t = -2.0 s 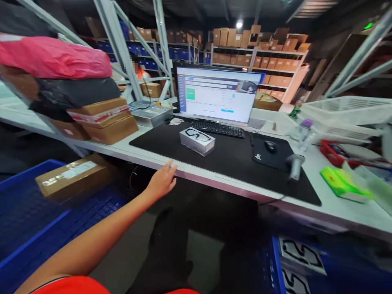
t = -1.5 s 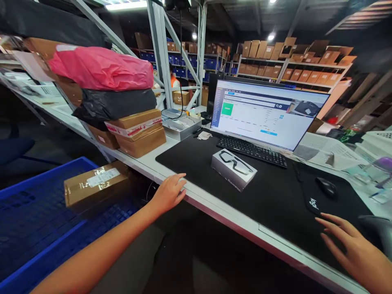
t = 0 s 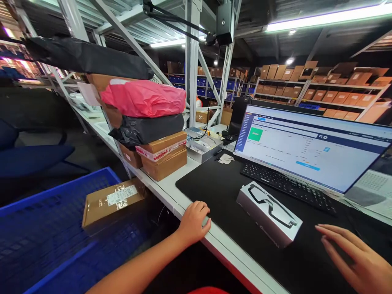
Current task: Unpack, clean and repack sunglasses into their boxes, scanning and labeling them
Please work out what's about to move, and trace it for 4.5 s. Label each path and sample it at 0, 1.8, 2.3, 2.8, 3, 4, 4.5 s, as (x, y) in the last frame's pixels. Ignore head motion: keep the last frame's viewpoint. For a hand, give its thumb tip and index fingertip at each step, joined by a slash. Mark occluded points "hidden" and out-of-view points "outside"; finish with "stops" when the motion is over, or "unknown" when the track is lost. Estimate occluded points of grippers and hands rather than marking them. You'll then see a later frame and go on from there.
yellow sticker sheet: hidden (212, 126) (210, 119) (208, 112) (206, 107) (218, 220) (238, 211)

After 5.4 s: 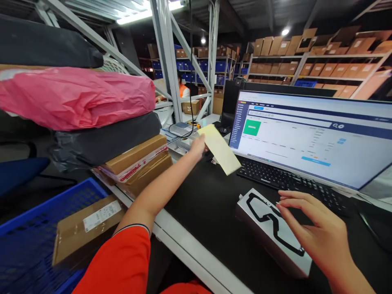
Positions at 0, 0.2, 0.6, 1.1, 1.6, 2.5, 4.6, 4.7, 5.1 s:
silver sunglasses box sleeve: (274, 231) (274, 231) (274, 231) (269, 218) (275, 208) (248, 178) hidden (229, 209) (232, 200)
yellow sticker sheet: (219, 149) (212, 148) (181, 141) stops
left hand: (209, 133)/(211, 139) (203, 128)/(203, 131) (197, 129)/(195, 130) (252, 218)/(255, 175) (264, 221)/(265, 188) (240, 181)/(243, 184) unknown
right hand: (281, 206)/(279, 207) (295, 202)/(292, 202) (307, 203)/(306, 187) (273, 242)/(268, 187) (374, 218)/(361, 202) (320, 215)/(315, 197) (171, 146)/(177, 145) (175, 146)/(180, 147) (249, 228)/(250, 186)

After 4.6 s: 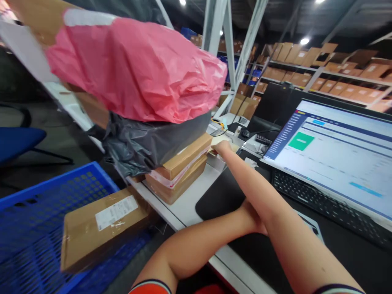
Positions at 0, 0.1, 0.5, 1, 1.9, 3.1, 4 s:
silver sunglasses box sleeve: hidden (278, 228) (287, 221) outside outside (379, 282) (276, 220)
silver inner box tray: hidden hidden hidden hidden hidden outside (367, 269)
right hand: (207, 145)/(211, 144) (215, 146)/(219, 148) (309, 257)/(302, 205) outside outside outside outside

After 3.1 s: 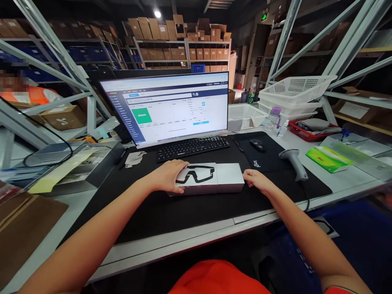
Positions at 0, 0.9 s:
silver sunglasses box sleeve: (196, 178) (140, 194)
silver inner box tray: (230, 177) (206, 172)
left hand: (182, 189)/(189, 164) (124, 214)/(111, 182)
right hand: (237, 172)/(243, 179) (222, 180)/(217, 150)

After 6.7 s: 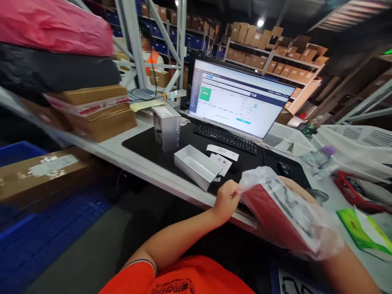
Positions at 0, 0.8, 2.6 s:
clear plastic bag: (288, 208) (291, 193) (253, 199)
left hand: (242, 192)/(235, 199) (257, 192)/(244, 194) (226, 207)/(229, 201)

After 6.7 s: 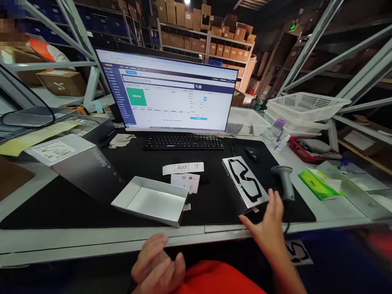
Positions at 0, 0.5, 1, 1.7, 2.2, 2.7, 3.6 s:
silver sunglasses box: (245, 185) (277, 244) (225, 238) (217, 224) (230, 225) (229, 232) (207, 236)
left hand: (174, 244)/(167, 266) outside/(201, 223) (208, 282)/(191, 237) (198, 256)/(187, 223) (190, 256)/(198, 258) unknown
right hand: (242, 209)/(270, 187) (308, 282)/(306, 215) (253, 210)/(242, 209) (254, 199)/(257, 203) (283, 199)/(286, 200) (282, 191)/(284, 191) (255, 195)/(257, 190)

